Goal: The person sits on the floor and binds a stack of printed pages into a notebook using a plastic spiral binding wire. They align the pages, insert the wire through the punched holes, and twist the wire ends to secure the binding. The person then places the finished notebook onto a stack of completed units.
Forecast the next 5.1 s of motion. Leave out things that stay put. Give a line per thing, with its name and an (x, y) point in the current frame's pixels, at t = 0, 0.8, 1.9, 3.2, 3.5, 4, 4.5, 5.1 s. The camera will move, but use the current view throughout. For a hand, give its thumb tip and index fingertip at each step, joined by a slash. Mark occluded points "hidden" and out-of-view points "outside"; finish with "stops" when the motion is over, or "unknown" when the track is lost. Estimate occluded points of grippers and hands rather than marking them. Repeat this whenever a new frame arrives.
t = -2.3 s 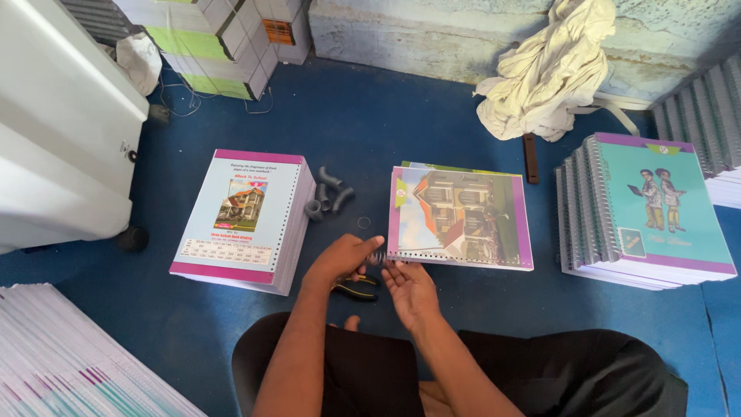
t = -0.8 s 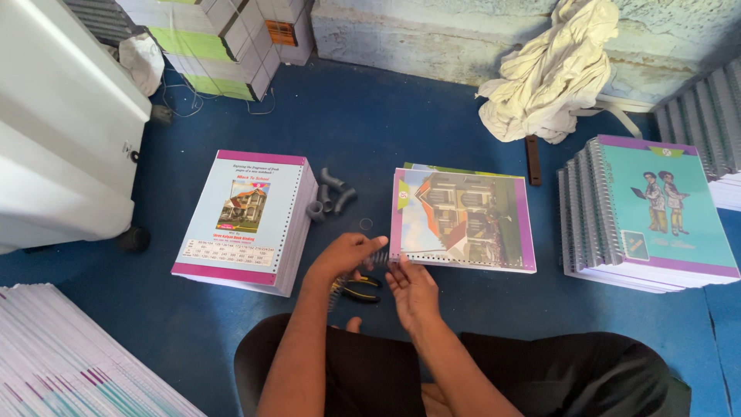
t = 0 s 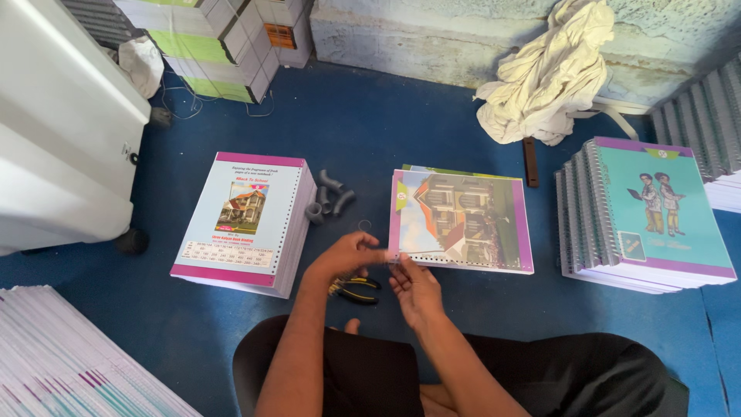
left hand: (387, 256)/(373, 246) (387, 262)/(376, 241) (381, 264)/(371, 244) (382, 273)/(378, 240) (380, 250)/(372, 251) (381, 271)/(372, 246) (387, 266)/(373, 247) (386, 253)/(372, 253)

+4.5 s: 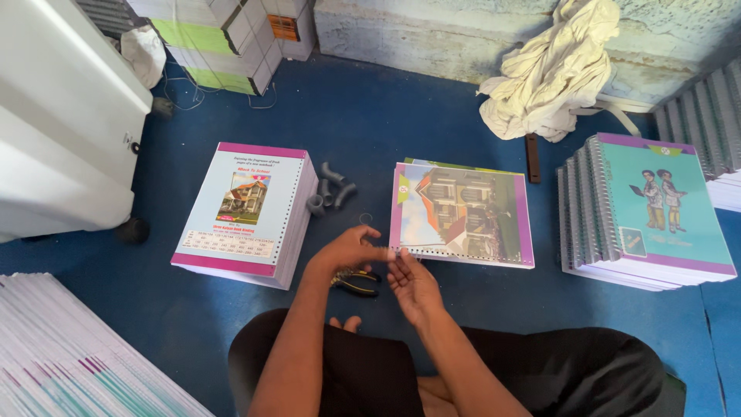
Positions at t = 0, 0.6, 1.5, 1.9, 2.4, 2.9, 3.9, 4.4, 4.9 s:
left hand: (390, 255)/(376, 237) (389, 243)/(375, 243) (385, 265)/(380, 234) (386, 241)/(382, 243) (389, 260)/(384, 228) (394, 238)/(387, 239) (392, 257)/(383, 234) (391, 258)/(383, 227) (389, 232)/(384, 244)
right hand: (405, 252)/(401, 255) (407, 253)/(405, 252) (424, 247)/(407, 247) (419, 243)/(413, 245) (417, 239)/(408, 255) (410, 254)/(411, 257) (413, 246)/(405, 254) (411, 246)/(408, 252) (408, 253)/(410, 246)

